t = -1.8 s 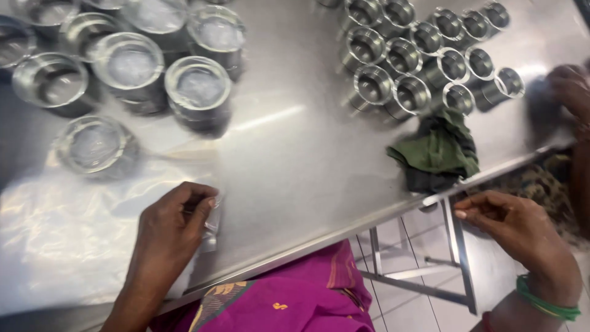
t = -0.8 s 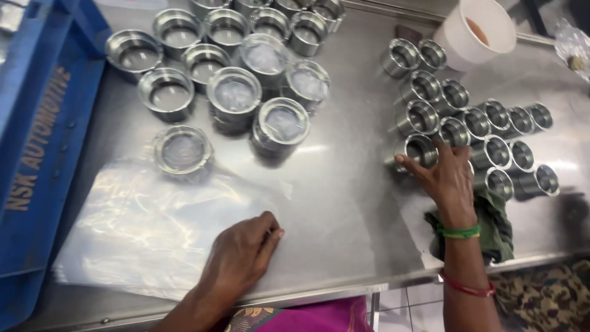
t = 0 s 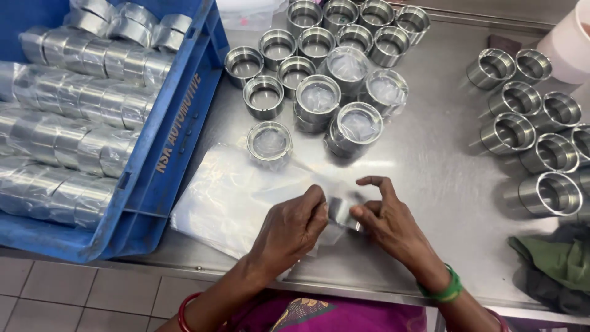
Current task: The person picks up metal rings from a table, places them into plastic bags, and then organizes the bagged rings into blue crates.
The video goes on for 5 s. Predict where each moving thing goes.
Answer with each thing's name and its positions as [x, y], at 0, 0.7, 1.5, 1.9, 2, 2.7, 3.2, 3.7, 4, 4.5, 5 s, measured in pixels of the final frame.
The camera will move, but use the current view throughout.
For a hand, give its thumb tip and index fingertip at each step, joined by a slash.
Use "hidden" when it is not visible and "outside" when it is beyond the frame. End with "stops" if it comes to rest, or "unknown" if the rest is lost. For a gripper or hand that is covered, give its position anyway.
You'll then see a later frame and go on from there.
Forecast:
steel ring: [345, 212] [290, 203] [382, 223] [384, 215] [383, 210] [442, 148] [387, 90] stops
steel ring: [494, 67] [494, 67] [494, 67] [494, 67] [494, 67] [494, 67] [494, 67] [477, 86] [437, 145] [370, 218] [302, 206]
left hand: [327, 206]/[318, 210] [298, 215]/[303, 172] [363, 249]/[383, 182] [363, 221]/[360, 204] [367, 218]/[361, 200] [343, 249]/[332, 212] [316, 233]/[309, 230] [333, 222]/[334, 220] [343, 233]/[328, 224] [340, 211]/[335, 217] [391, 226]/[376, 225]
right hand: [347, 212]/[365, 186] [338, 233]/[338, 178] [384, 226]/[376, 217] [378, 235]/[384, 227] [383, 229]/[386, 215] [448, 124]/[453, 128] [427, 48]/[431, 63] [457, 96]/[493, 73] [415, 160]/[452, 127] [381, 225]/[378, 187] [360, 236]/[372, 201]

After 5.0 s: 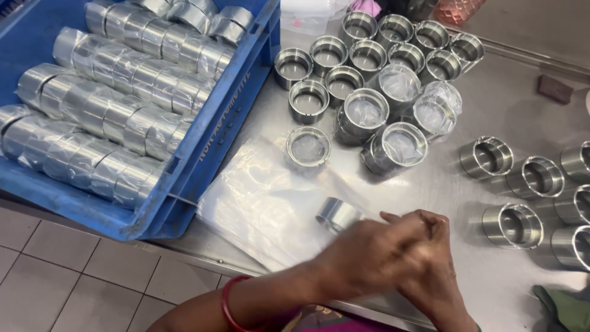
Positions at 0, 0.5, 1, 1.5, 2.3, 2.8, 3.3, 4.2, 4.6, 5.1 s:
steel ring: [338, 216] [412, 240] [435, 238] [465, 85] [446, 88] stops
steel ring: [487, 157] [487, 157] [487, 157] [487, 157] [421, 237] [394, 252] [346, 233] [435, 263] [474, 156] [461, 137]
steel ring: [513, 226] [513, 226] [513, 226] [513, 226] [513, 226] [513, 226] [513, 226] [513, 226] [513, 226] [482, 212]
left hand: [422, 250]/[404, 246] [388, 246]/[388, 221] [407, 275]/[398, 227] [327, 253]/[325, 236] [359, 247]/[357, 242] [372, 248]/[360, 255] [431, 269]/[416, 265] [445, 302]/[420, 252] [355, 262]/[360, 251] [359, 262]/[363, 245]
right hand: [378, 253]/[396, 219] [404, 261]/[404, 257] [428, 229]/[450, 212] [493, 66]/[488, 74] [398, 246]/[424, 200] [399, 267]/[400, 218] [395, 276]/[424, 233] [423, 266]/[440, 244] [493, 138]/[483, 150] [471, 199]/[493, 183]

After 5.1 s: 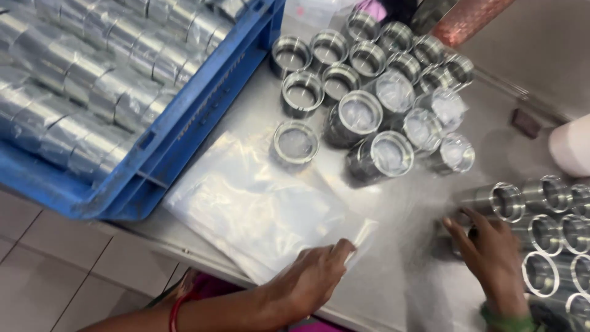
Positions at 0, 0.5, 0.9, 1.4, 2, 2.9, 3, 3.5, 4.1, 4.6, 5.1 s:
steel ring: [458, 235] [394, 294] [342, 255] [373, 263] [415, 278] [469, 145] [470, 154] stops
plastic-wrapped steel ring: [295, 143] [295, 143] [295, 143] [295, 143] [295, 143] [295, 143] [295, 143] [297, 144] [312, 142] [256, 179] [271, 167]
stack of clear plastic bags: [256, 205] [256, 205] [256, 205] [256, 205] [256, 205] [243, 201] [249, 200] [274, 214] [280, 215] [284, 247] [278, 236]
left hand: [338, 272]/[344, 255] [346, 263]/[345, 265] [397, 288]/[392, 274] [358, 282]/[363, 243] [399, 312]/[389, 262] [300, 260]/[306, 245] [307, 264]/[314, 246] [260, 206]/[223, 172] [242, 214]/[229, 190] [248, 231]/[236, 202] [289, 272]/[282, 236]
right hand: [447, 220]/[468, 207] [384, 303]/[389, 249] [367, 285]/[379, 259] [392, 295]/[393, 287] [413, 265]/[431, 252] [484, 141]/[482, 173] [490, 132]/[499, 139] [273, 162]/[286, 126] [290, 162]/[290, 145] [249, 205]/[248, 164] [451, 201]/[458, 189]

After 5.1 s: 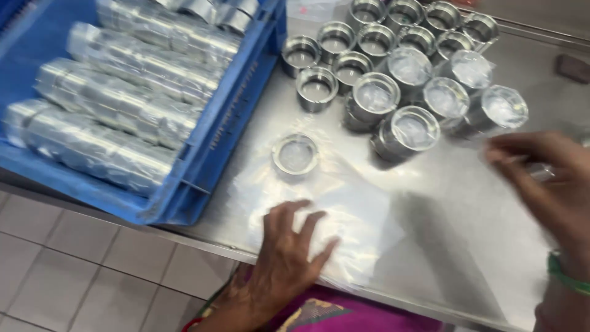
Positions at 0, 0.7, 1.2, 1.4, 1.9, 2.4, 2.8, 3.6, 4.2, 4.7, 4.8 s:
steel ring: hidden [533, 168] [430, 240] [414, 251] [388, 193] [444, 238] [468, 244] [464, 148] stops
steel ring: hidden hidden hidden hidden hidden hidden hidden outside [448, 241] [353, 216] [365, 224]
left hand: [334, 247]/[322, 215] [377, 244]/[366, 243] [375, 247]/[363, 246] [375, 234]/[369, 241] [439, 235]/[417, 242] [409, 246]/[410, 222] [456, 292]/[439, 243] [384, 251]/[374, 249] [385, 226]/[375, 227] [429, 240]/[417, 228] [459, 257]/[442, 248]
right hand: [491, 157]/[496, 144] [499, 178]/[558, 150] [411, 269]/[429, 217] [414, 287]/[414, 235] [395, 256]/[419, 216] [427, 272]/[430, 261] [440, 259]/[465, 238] [577, 133]/outside [423, 256]/[436, 210] [394, 249]/[409, 225] [406, 244]/[418, 224]

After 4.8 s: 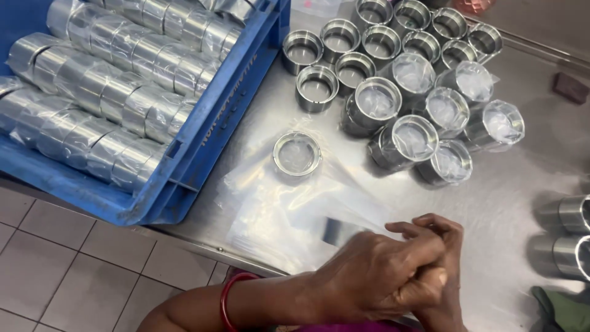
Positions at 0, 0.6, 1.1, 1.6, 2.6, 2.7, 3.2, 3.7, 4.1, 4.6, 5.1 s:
steel ring: [342, 233] [408, 236] [449, 247] [463, 152] stops
steel ring: hidden hidden hidden hidden [380, 253] [380, 244] [417, 249] [454, 255] [476, 255] [547, 128] [498, 86]
left hand: [435, 272]/[419, 261] [370, 233]/[376, 214] [419, 281]/[416, 235] [367, 261]/[370, 258] [361, 236]/[349, 238] [366, 238]/[352, 236] [457, 281]/[443, 273] [423, 255]/[424, 242] [445, 302]/[443, 248] [373, 265]/[378, 261] [377, 260]/[370, 260]
right hand: [386, 251]/[398, 232] [402, 259]/[399, 242] [449, 231]/[453, 224] [483, 148]/[488, 150] [388, 246]/[386, 232] [394, 231]/[390, 226] [415, 266]/[428, 254] [430, 278]/[440, 262] [482, 244]/[494, 240] [553, 136]/[567, 134] [580, 166]/outside

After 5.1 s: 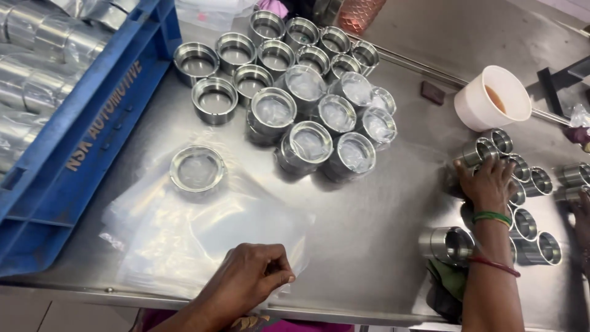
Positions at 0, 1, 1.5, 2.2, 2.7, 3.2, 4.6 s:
steel ring: [478, 155] [307, 249] [316, 268] [361, 253] [398, 100] [386, 99] [386, 99]
steel ring: hidden [386, 198] [386, 198] [386, 198] [386, 198] [363, 218] [313, 248]
left hand: [292, 271]/[285, 272] [289, 253]/[281, 251] [318, 293]/[329, 238] [354, 295]/[341, 241] [299, 276]/[302, 267] [305, 268]/[299, 257] [311, 265]/[303, 240]
right hand: [451, 163]/[486, 153] [329, 237]/[332, 217] [338, 271]/[338, 258] [364, 243]/[371, 234] [429, 88]/[421, 112] [359, 230]/[376, 190] [325, 277]/[330, 270]

